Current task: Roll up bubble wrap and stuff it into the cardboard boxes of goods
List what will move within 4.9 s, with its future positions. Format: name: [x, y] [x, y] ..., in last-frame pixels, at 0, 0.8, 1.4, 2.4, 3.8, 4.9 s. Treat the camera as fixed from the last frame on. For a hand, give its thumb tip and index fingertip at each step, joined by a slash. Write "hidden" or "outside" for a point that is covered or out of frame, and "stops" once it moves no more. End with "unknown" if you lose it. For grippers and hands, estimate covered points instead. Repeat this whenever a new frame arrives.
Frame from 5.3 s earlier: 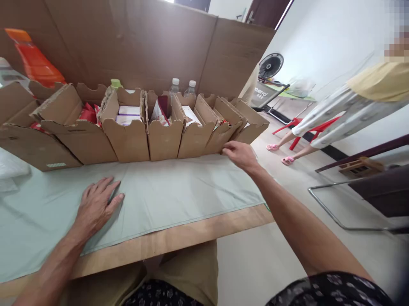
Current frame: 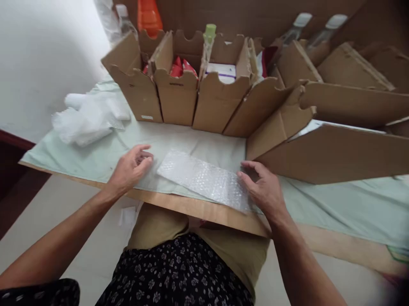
bubble wrap sheet: [204, 179] [211, 184] [212, 187] [194, 181] [214, 179] [214, 186]
left hand: [154, 159]/[152, 150] [180, 194]/[186, 186] [223, 218]/[230, 209] [172, 180]/[169, 167] [204, 208]/[210, 199] [200, 189]/[204, 187]
right hand: [240, 173]/[239, 167] [250, 197]/[249, 188] [250, 196]/[257, 180] [215, 182]/[213, 172] [231, 209]/[233, 191] [225, 202]/[223, 191]

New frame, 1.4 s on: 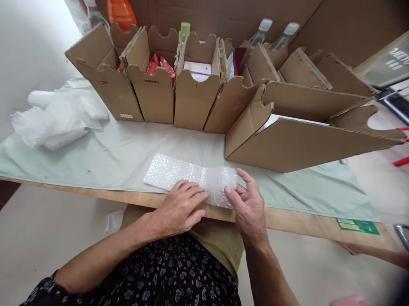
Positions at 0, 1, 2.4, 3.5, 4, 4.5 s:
bubble wrap sheet: [192, 179] [175, 176] [194, 172] [193, 179] [196, 176] [203, 193]
left hand: [203, 208]/[209, 199] [153, 176]/[151, 164] [185, 200]/[190, 192] [181, 183]/[185, 180] [181, 189]/[183, 181] [202, 195]/[203, 189]
right hand: [225, 184]/[232, 169] [196, 175]/[194, 165] [210, 199]/[211, 182] [204, 192]/[202, 183] [207, 183]/[204, 178] [213, 208]/[213, 185]

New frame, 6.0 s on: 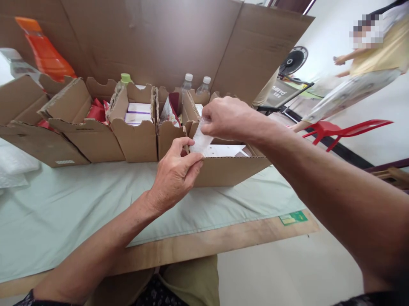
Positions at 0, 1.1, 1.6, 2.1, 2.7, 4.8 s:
cardboard box with white carton: [229, 162] [224, 165] [226, 159] [223, 158] [171, 124] [276, 193]
bubble wrap sheet: [201, 140] hidden [195, 154] [191, 148] [79, 104] [231, 193]
left hand: [198, 160]/[203, 162] [188, 167]/[185, 140] [189, 175]/[185, 149] unknown
right hand: [208, 129]/[209, 129] [194, 153]/[201, 157] [244, 131]/[238, 133] [248, 171]/[243, 164] [236, 175]/[229, 147] [329, 223]/[317, 197]

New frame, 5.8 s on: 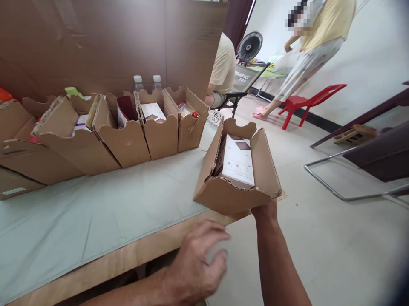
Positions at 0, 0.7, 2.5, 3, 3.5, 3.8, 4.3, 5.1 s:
cardboard box with white carton: [238, 170] [236, 147] [201, 114] stops
cardboard box with snack bag: [190, 119] [190, 119] [191, 119] [187, 131] [238, 177] [237, 176] [131, 179] [106, 183]
left hand: [223, 255]/[235, 240] [209, 208]/[215, 186] [207, 208]/[214, 206] [200, 200]/[208, 196] [176, 190]/[172, 165] [195, 177]/[188, 150] [106, 215]/[86, 197] [65, 234]/[68, 221]
right hand: [258, 177]/[248, 170] [240, 175]/[242, 167] [202, 125]/[201, 107] [201, 139]/[198, 139] [284, 217]/[318, 197] [242, 218]/[251, 202] [172, 206]/[172, 198] [167, 204]/[160, 197]

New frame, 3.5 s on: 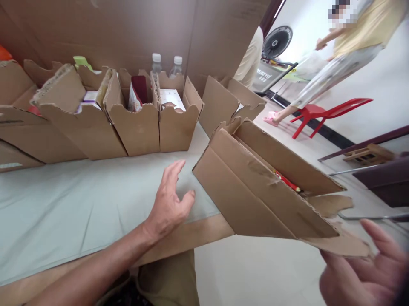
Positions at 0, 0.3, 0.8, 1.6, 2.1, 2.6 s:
cardboard box with snack bag: [265, 187] [265, 186] [137, 173] [97, 173] [93, 164] [93, 164]
left hand: [189, 190]/[188, 162] [212, 178]/[206, 146] [110, 209]/[89, 185] [62, 221]/[67, 207] [60, 221]/[66, 209] [57, 222]/[64, 207]
right hand: [319, 243]/[363, 225] [258, 230]/[267, 213] [184, 207]/[184, 198] [174, 202]/[167, 193] [172, 201]/[168, 195] [174, 199]/[170, 193]

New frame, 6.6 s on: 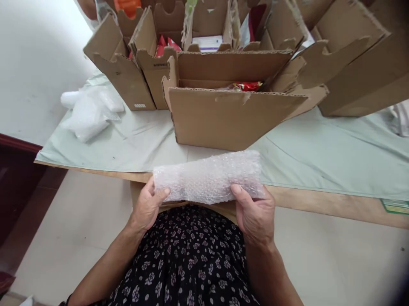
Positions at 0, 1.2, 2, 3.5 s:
bubble wrap sheet: [208, 178] [212, 164] [216, 165] [184, 182]
left hand: [168, 187]/[168, 174] [187, 181]/[193, 167] [191, 177]/[200, 165] [163, 156]/[168, 153]
right hand: [232, 184]/[232, 177] [249, 182]/[249, 172] [252, 180]/[242, 173] [210, 210]/[204, 212]

